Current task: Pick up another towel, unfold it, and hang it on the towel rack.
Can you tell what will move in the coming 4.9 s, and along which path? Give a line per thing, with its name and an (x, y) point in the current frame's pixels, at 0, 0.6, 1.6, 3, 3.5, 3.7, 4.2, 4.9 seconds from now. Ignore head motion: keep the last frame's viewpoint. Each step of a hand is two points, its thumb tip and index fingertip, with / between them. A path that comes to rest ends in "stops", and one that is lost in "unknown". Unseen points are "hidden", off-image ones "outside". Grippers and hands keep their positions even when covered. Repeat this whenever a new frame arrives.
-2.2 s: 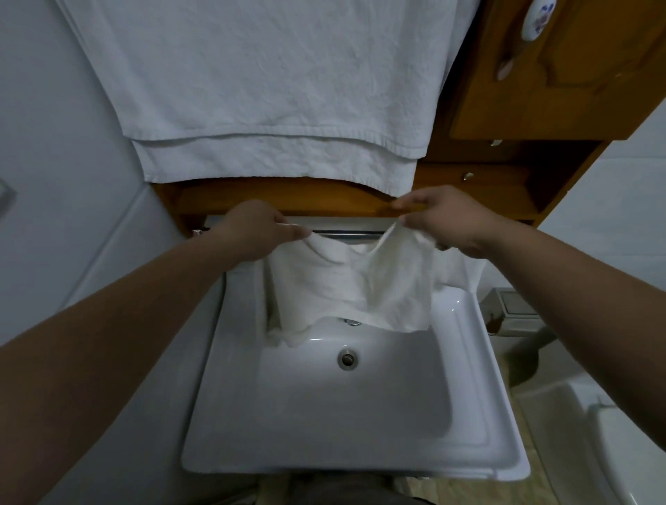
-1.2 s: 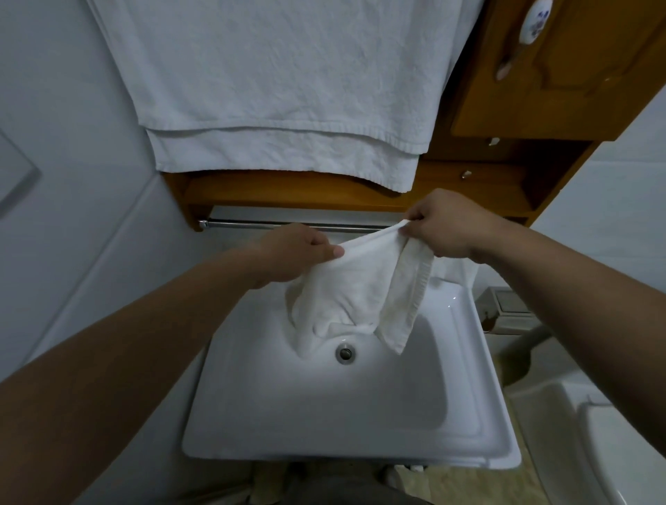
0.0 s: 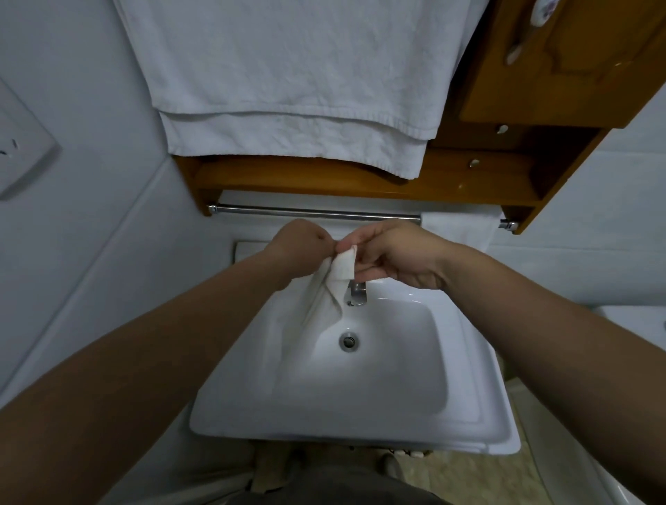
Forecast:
small white hand towel: (321, 305) (361, 302) (399, 303) (344, 338) (392, 312) (385, 295) (348, 325) (360, 306)
left hand: (339, 242)/(332, 257) (350, 241)/(355, 256) (360, 290)/(354, 253) (354, 271)/(365, 281) (347, 284)/(360, 268) (350, 284)/(357, 274) (354, 254)/(359, 257) (349, 261)/(362, 255)
right hand: (367, 266)/(339, 256) (351, 263)/(353, 262) (399, 264)/(393, 266) (361, 285)/(360, 281) (372, 260)/(370, 259) (382, 250)/(379, 249) (361, 266)/(360, 268) (359, 257)/(370, 264)

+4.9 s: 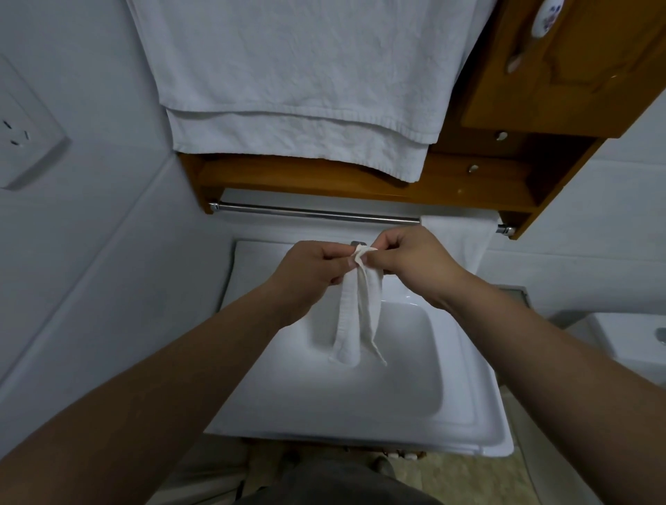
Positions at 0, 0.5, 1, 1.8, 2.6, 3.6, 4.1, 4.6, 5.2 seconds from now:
small white hand towel: (360, 304) (351, 322) (359, 313) (350, 316) (338, 293) (332, 306) (378, 330) (373, 289) (409, 275)
left hand: (350, 260)/(363, 254) (356, 259)/(369, 257) (346, 259)/(360, 257) (348, 238)/(352, 245) (295, 183)/(295, 195) (367, 224)/(365, 231) (368, 246)/(345, 253) (378, 265)/(378, 262) (375, 296)/(366, 293)
right hand: (360, 256)/(370, 264) (363, 258)/(384, 260) (353, 265)/(365, 267) (352, 268)/(356, 266) (397, 314)/(405, 312) (359, 260)/(365, 201) (363, 237)/(363, 235) (395, 217)/(388, 213) (428, 178)/(422, 172)

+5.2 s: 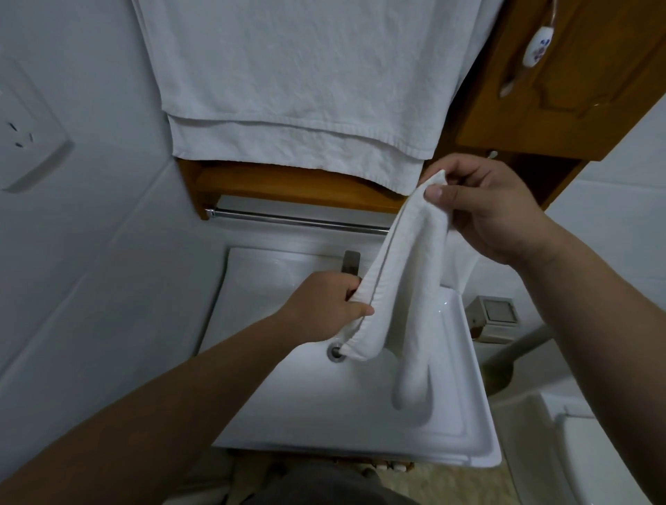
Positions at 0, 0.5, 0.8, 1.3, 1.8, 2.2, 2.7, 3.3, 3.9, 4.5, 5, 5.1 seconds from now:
small white hand towel: (406, 286) (405, 255) (408, 253) (412, 249) (407, 250) (415, 258) (411, 264) (414, 268) (407, 254) (355, 310) (364, 308) (363, 308)
left hand: (371, 306)/(362, 303) (357, 295)/(363, 268) (344, 294)/(350, 277) (332, 301)/(341, 290) (348, 306)/(345, 290) (339, 309)/(338, 309) (349, 320)/(346, 320) (336, 307)/(333, 308) (320, 272)/(315, 273) (335, 269)/(333, 268) (340, 276)/(334, 277) (341, 276)/(334, 277)
right hand: (427, 193)/(421, 188) (440, 172)/(437, 169) (442, 159)/(442, 155) (441, 152)/(441, 148) (437, 155)/(439, 148) (447, 160)/(440, 159) (445, 182)/(434, 180) (459, 177)/(451, 177) (481, 191)/(476, 187) (338, 269)/(333, 247) (344, 277)/(356, 273) (347, 273)/(358, 272)

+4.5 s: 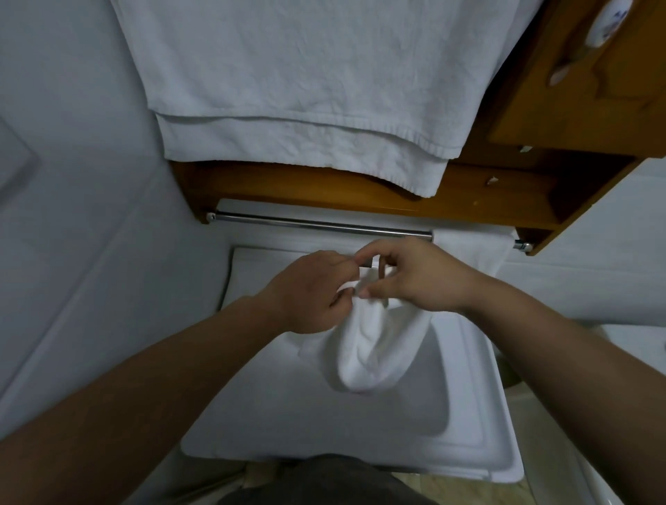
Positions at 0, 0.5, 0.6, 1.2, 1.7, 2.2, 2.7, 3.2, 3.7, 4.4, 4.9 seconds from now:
small white hand towel: (373, 338) (383, 337) (382, 337) (396, 336) (380, 355) (378, 364) (384, 362) (384, 362) (386, 368) (404, 309) (399, 346)
left hand: (349, 289)/(346, 288) (355, 299)/(349, 300) (357, 300)/(348, 300) (367, 299)/(351, 296) (374, 304)/(363, 293) (375, 310)/(378, 238) (370, 311)/(373, 286) (367, 307)/(367, 299) (372, 298)/(370, 298) (298, 257)/(294, 265) (283, 249)/(279, 255)
right hand: (354, 295)/(347, 267) (359, 301)/(374, 297) (363, 296)/(376, 296) (391, 286)/(392, 288) (372, 323)/(361, 275) (369, 329)/(347, 270) (370, 306)/(370, 304) (371, 307)/(371, 305) (378, 309)/(381, 306) (549, 235)/(515, 269) (499, 292)/(483, 286)

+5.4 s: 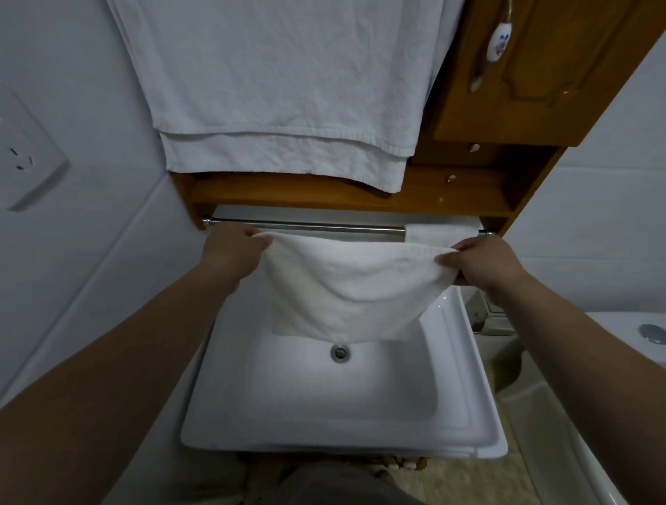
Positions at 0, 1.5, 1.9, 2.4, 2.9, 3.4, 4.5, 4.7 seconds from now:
small white hand towel: (354, 288) (348, 301) (359, 292) (349, 288) (329, 262) (321, 261) (339, 268) (348, 263)
left hand: (269, 232)/(267, 238) (340, 247)/(356, 240) (365, 238)/(365, 242) (333, 215)/(337, 224) (307, 196)/(311, 206) (310, 190)/(315, 197) (300, 191)/(303, 200) (311, 181)/(314, 190)
right hand: (437, 257)/(443, 260) (351, 241)/(355, 235) (356, 243)/(368, 232) (371, 269)/(367, 244) (391, 242)/(382, 227) (351, 250)/(346, 245) (393, 210)/(399, 217) (394, 198)/(396, 200)

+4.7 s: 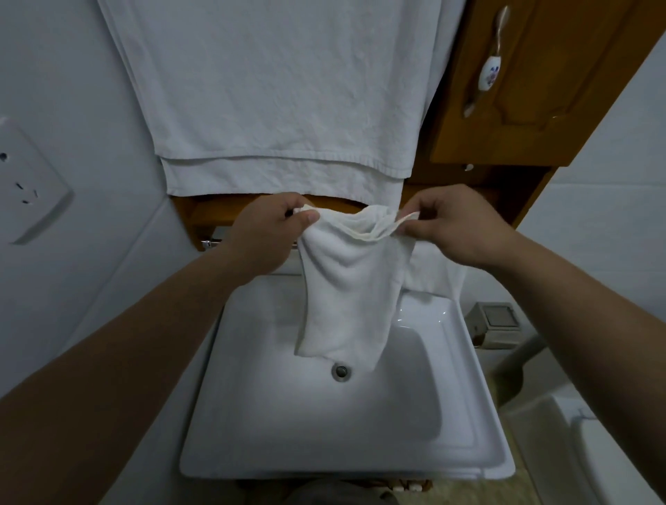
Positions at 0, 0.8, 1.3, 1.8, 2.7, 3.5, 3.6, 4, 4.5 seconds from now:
small white hand towel: (351, 286) (318, 306) (288, 292) (275, 258) (276, 277) (283, 273) (280, 272) (266, 275) (255, 273)
left hand: (313, 206)/(315, 215) (280, 259)/(276, 253) (245, 257)/(243, 258) (230, 249)/(233, 238) (256, 244)/(248, 241) (248, 251)/(231, 244) (247, 251)/(230, 246) (245, 236)/(233, 241) (244, 256)/(237, 235)
right hand: (394, 222)/(397, 224) (357, 253)/(351, 247) (323, 248)/(321, 241) (297, 248)/(290, 243) (264, 252)/(278, 233) (271, 252)/(288, 238) (266, 251)/(285, 238) (243, 244)/(268, 245) (240, 256)/(251, 247)

